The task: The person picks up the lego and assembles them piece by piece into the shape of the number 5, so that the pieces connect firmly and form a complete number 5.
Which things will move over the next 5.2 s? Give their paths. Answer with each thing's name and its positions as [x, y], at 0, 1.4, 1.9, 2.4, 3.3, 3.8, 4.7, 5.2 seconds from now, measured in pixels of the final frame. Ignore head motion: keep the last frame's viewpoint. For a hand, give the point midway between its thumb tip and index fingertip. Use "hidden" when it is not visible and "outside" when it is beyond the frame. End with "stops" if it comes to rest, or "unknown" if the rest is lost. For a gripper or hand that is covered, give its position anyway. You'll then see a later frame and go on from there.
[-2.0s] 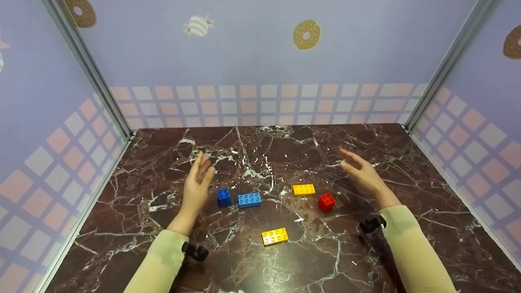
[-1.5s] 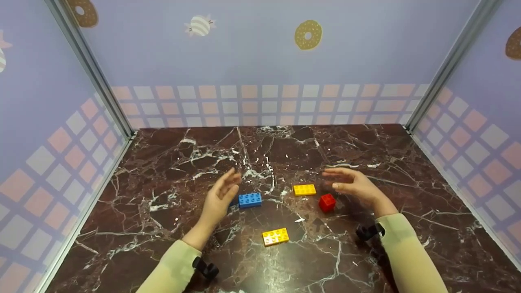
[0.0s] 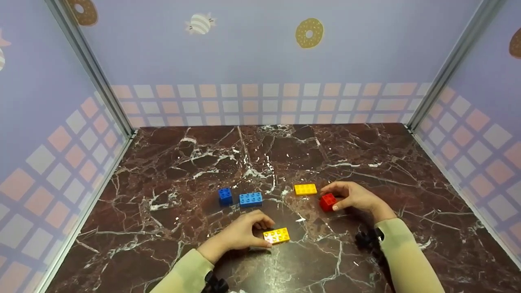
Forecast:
yellow flat lego brick: [276, 236] [277, 228] stops
red square lego brick: [327, 203] [321, 199] [303, 203] [291, 211] [285, 218] stops
right hand: [323, 197] [317, 194] [300, 199] [287, 207] [282, 215] stops

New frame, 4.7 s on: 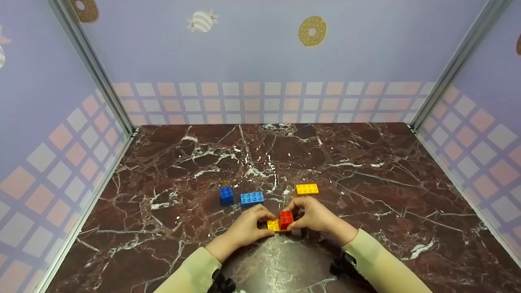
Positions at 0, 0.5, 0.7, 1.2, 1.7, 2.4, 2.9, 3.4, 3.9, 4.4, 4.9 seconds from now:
light blue long lego brick: [252, 198] [252, 198] [252, 198] [252, 198] [252, 198] [252, 198] [252, 198] [256, 201] [257, 202] [261, 199] [266, 197]
left hand: [273, 223] [272, 223] [272, 222] [272, 221] [269, 215] [261, 198] [258, 196] [255, 198] [254, 199] [255, 196] [260, 194]

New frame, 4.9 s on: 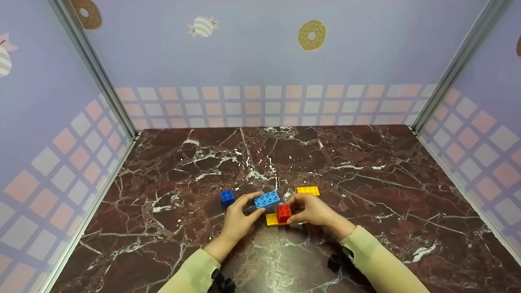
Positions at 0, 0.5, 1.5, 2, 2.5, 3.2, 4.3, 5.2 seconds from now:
light blue long lego brick: [266, 200] [272, 201] [277, 205] stops
left hand: [261, 197] [266, 199] [269, 201] stops
right hand: [283, 212] [281, 209] [283, 201] [283, 202] stops

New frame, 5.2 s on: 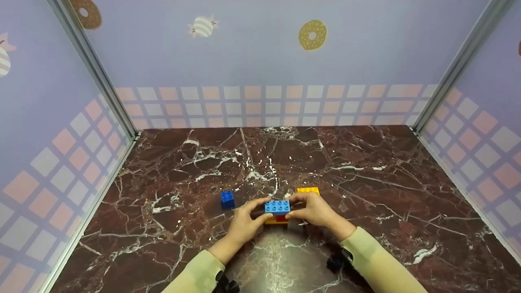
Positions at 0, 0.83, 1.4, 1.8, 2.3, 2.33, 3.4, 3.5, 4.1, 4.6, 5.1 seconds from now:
dark blue square lego brick: [227, 199] [227, 199] [227, 199] [227, 199] [227, 199] [227, 199] [227, 199] [227, 199] [227, 199] [229, 197] [242, 195]
left hand: [269, 202] [269, 203] [269, 202] [263, 195] [251, 187] [250, 186] [230, 187] [229, 189] [228, 194] [231, 192] [243, 189]

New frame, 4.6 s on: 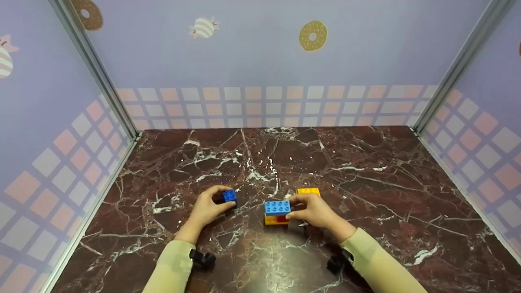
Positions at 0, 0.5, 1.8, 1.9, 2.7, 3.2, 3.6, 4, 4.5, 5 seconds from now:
dark blue square lego brick: [230, 198] [243, 195] [268, 197] [269, 198] stops
left hand: [231, 192] [244, 189] [268, 193] [269, 194] [270, 196] stops

